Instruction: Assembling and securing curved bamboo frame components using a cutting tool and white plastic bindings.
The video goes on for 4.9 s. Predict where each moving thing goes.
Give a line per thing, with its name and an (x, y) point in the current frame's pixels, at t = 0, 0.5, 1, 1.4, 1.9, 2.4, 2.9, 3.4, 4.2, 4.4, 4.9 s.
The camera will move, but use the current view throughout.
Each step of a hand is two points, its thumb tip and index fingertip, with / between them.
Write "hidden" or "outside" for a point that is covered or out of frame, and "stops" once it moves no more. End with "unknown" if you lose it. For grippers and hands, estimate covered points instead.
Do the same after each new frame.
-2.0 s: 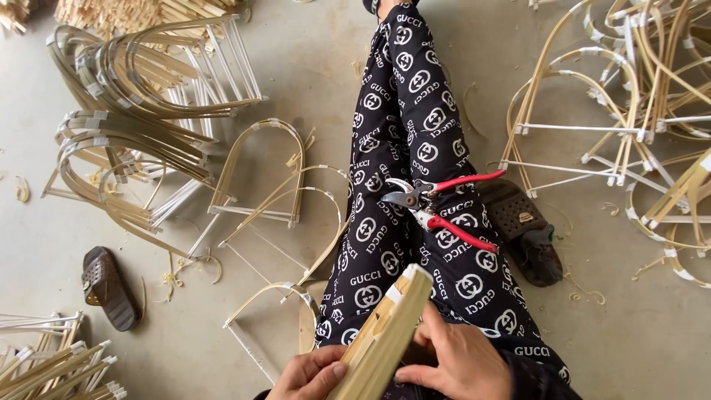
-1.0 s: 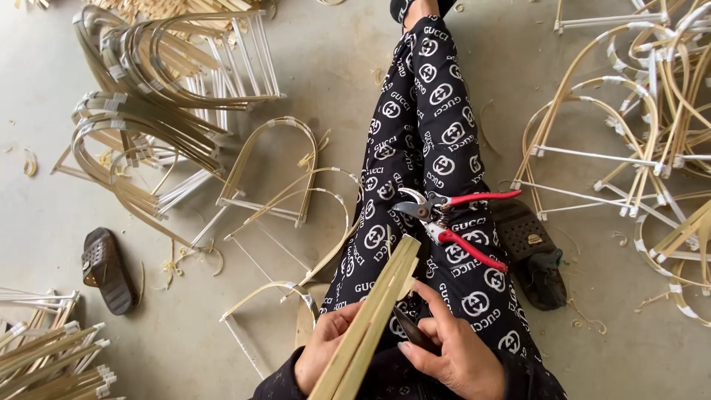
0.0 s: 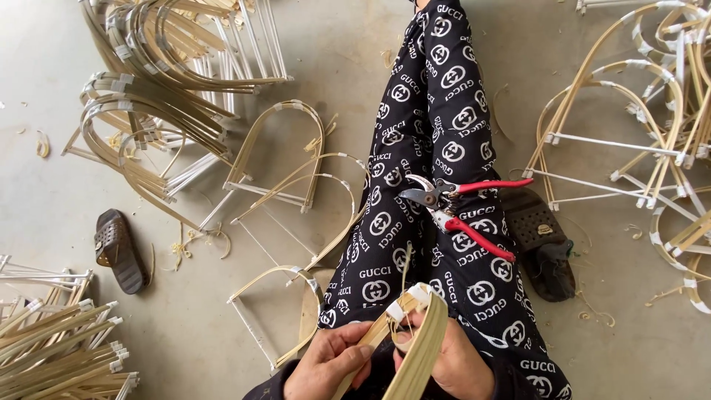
curved bamboo frame with white bindings: (411, 339) (405, 341) (387, 320) (335, 260) (294, 214) (407, 260) (415, 256) (412, 247) (426, 285) (421, 292) (402, 304)
knife with wooden handle: (400, 350) (394, 352) (421, 335) (445, 310) (477, 278) (425, 287) (466, 291) (422, 340) (389, 324) (389, 327) (476, 339)
left hand: (368, 348)/(387, 326) (362, 351)/(382, 331) (378, 321)/(399, 308) (371, 289)/(391, 274) (299, 224)/(297, 208) (342, 243)/(344, 226) (355, 288)/(377, 282) (365, 292)/(378, 283) (368, 303)/(389, 293) (368, 303)/(389, 295) (344, 332)/(361, 328)
right hand: (398, 336)/(391, 335) (391, 336)/(387, 339) (409, 353)/(428, 286) (397, 292)/(381, 256) (414, 178)/(435, 139) (389, 265)/(384, 234) (453, 242)/(424, 229) (399, 301)/(379, 288) (385, 320)/(371, 286) (381, 316)/(372, 285) (444, 273)/(438, 257)

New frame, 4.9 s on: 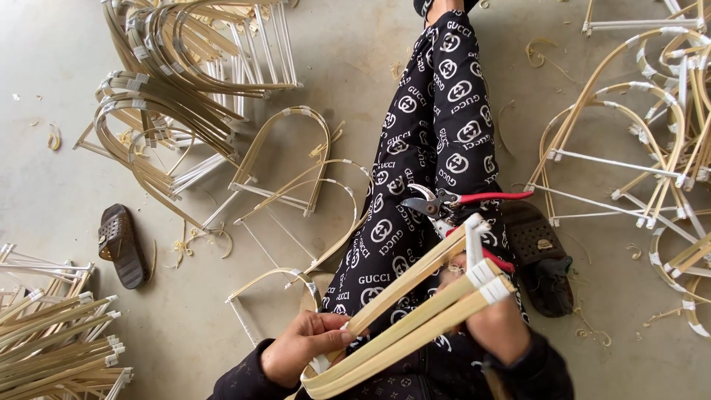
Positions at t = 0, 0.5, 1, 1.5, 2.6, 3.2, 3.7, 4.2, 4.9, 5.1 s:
curved bamboo frame with white bindings: (411, 311) (445, 295) (438, 303) (445, 294) (458, 314) (432, 332) (436, 338) (445, 334) (403, 348) (412, 348)
knife with wooden handle: (484, 350) (407, 349) (395, 329) (403, 356) (418, 365) (447, 360) (426, 355) (407, 367) hidden hidden
left hand: (352, 337)/(369, 333) (370, 310)/(389, 307) (375, 314)/(395, 314) (371, 332)/(389, 329) (380, 330)/(399, 333) (347, 362)/(363, 366) (352, 361)/(368, 367) (360, 349)/(378, 353) (358, 355)/(378, 346) (372, 348)/(389, 345)
right hand: (454, 282)/(448, 266) (388, 324)/(377, 299) (392, 326)/(390, 283) (393, 333)/(380, 324) (405, 344)/(394, 328) (432, 324)/(420, 312) (415, 333)/(407, 324) (395, 345)/(388, 330) (418, 340)/(397, 309) (397, 341)/(395, 320)

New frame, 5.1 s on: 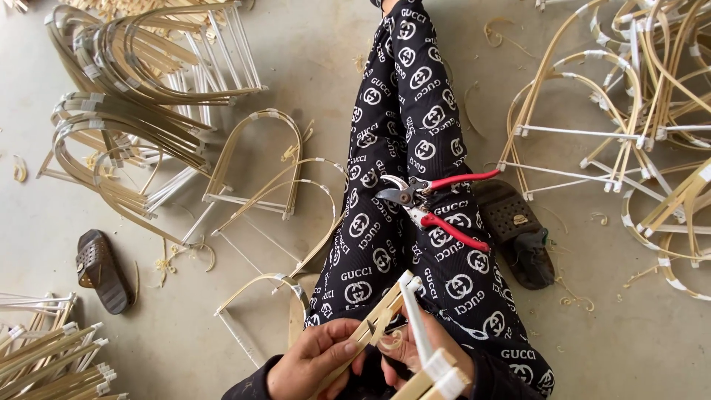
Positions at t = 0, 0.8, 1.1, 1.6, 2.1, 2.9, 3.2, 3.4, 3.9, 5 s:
curved bamboo frame with white bindings: (394, 339) (372, 346) (358, 328) (272, 252) (264, 183) (315, 149) (330, 192) (332, 202) (440, 223) (437, 269)
knife with wooden handle: hidden hidden hidden (381, 234) (426, 263) (421, 221) (418, 226) (409, 233) (417, 266) (418, 285)
left hand: (353, 343)/(371, 338) (326, 372)/(346, 362) (328, 338)/(349, 327) (319, 282)/(338, 277) (228, 206)/(230, 183) (263, 218)/(295, 176) (345, 232)/(361, 209) (361, 241)/(383, 221) (348, 246)/(368, 239) (359, 287)/(361, 288)
right hand: (379, 334)/(377, 312) (393, 338)/(380, 325) (391, 341)/(408, 292) (375, 259)/(348, 229) (355, 184)/(364, 148) (418, 185)/(385, 182) (419, 193)/(389, 181) (407, 203)/(376, 189) (408, 271)/(408, 248) (414, 264)/(408, 258)

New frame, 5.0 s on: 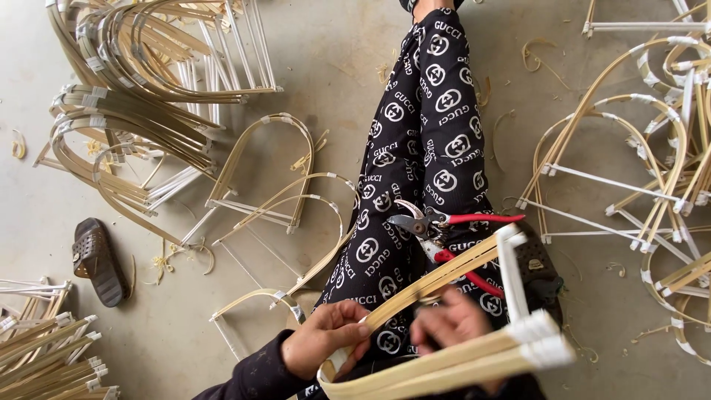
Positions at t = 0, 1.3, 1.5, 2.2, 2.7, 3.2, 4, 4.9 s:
curved bamboo frame with white bindings: (450, 317) (453, 325) (462, 315) (446, 334) (465, 345) (438, 350) (409, 351) (416, 341)
knife with wooden handle: (429, 333) (408, 351) (397, 363) (404, 360) (404, 377) (444, 376) (440, 358) (408, 372)
left hand: (365, 328)/(368, 327) (367, 329)/(371, 332) (372, 324)/(378, 330) (361, 346)/(371, 346) (375, 345)/(383, 352) (345, 375)/(351, 376) (342, 393)/(349, 396) (340, 382)/(350, 385)
right hand: (426, 311)/(419, 299) (398, 338)/(393, 311) (391, 350)/(385, 322) (404, 339)/(393, 323) (395, 359)/(391, 325) (427, 345)/(418, 334) (440, 344)/(439, 309) (407, 371)/(402, 334)

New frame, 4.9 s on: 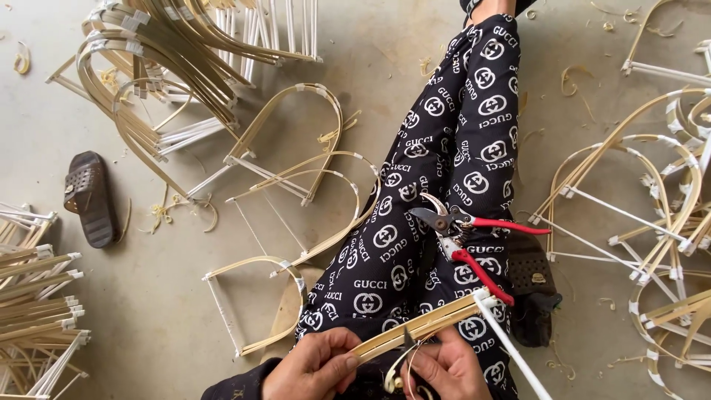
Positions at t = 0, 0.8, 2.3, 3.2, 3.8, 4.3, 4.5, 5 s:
curved bamboo frame with white bindings: (433, 328) (419, 330) (390, 310) (336, 216) (346, 163) (408, 279) (413, 278) (414, 253)
knife with wooden handle: (416, 358) (444, 364) hidden (458, 151) (458, 303) (475, 278) (506, 279) (474, 320)
left hand: (355, 356)/(361, 361) (336, 368)/(341, 374) (328, 321)/(340, 326) (391, 271)/(405, 268) (339, 197)/(336, 176) (379, 239)/(379, 209) (345, 259)/(372, 278) (370, 267)/(381, 258)
right hand: (417, 356)/(412, 322) (442, 342)/(435, 318) (427, 310)/(439, 264) (443, 144)/(452, 94) (430, 249)/(417, 223) (467, 217)/(430, 205) (501, 214)/(456, 204) (470, 273)/(442, 261)

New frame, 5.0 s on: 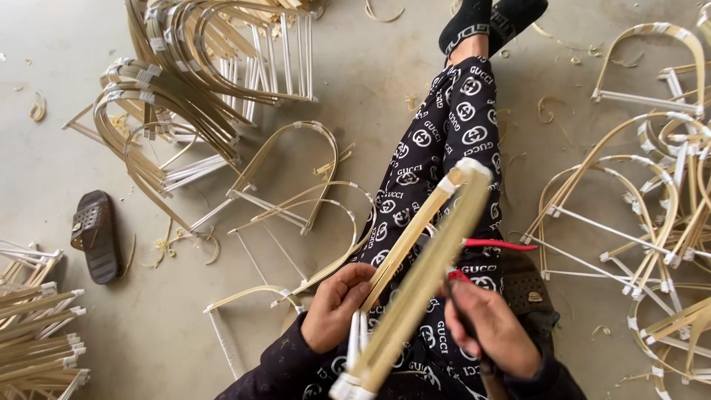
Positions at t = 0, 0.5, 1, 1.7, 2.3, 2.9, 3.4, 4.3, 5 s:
curved bamboo frame with white bindings: (411, 272) (486, 289) (494, 314) (518, 306) (514, 299) (511, 294) (482, 296) (497, 304) (466, 317)
knife with wooden handle: (471, 333) (407, 349) (416, 361) (433, 380) (417, 361) (423, 366) (481, 353) (422, 371) (453, 370)
left hand: (370, 288)/(380, 279) (394, 289)/(411, 284) (382, 295)/(398, 301) (393, 299)/(408, 305) (395, 300)/(410, 307) (390, 307)/(406, 312) (359, 312)/(375, 317) (388, 332)/(401, 342) (368, 345)/(389, 340)
right hand: (463, 289)/(437, 279) (410, 341)/(399, 305) (409, 343)/(405, 309) (428, 344)/(426, 306) (417, 355)/(416, 312) (420, 354)/(411, 318) (475, 327)/(471, 285) (421, 359)/(419, 314) (446, 345)/(446, 310)

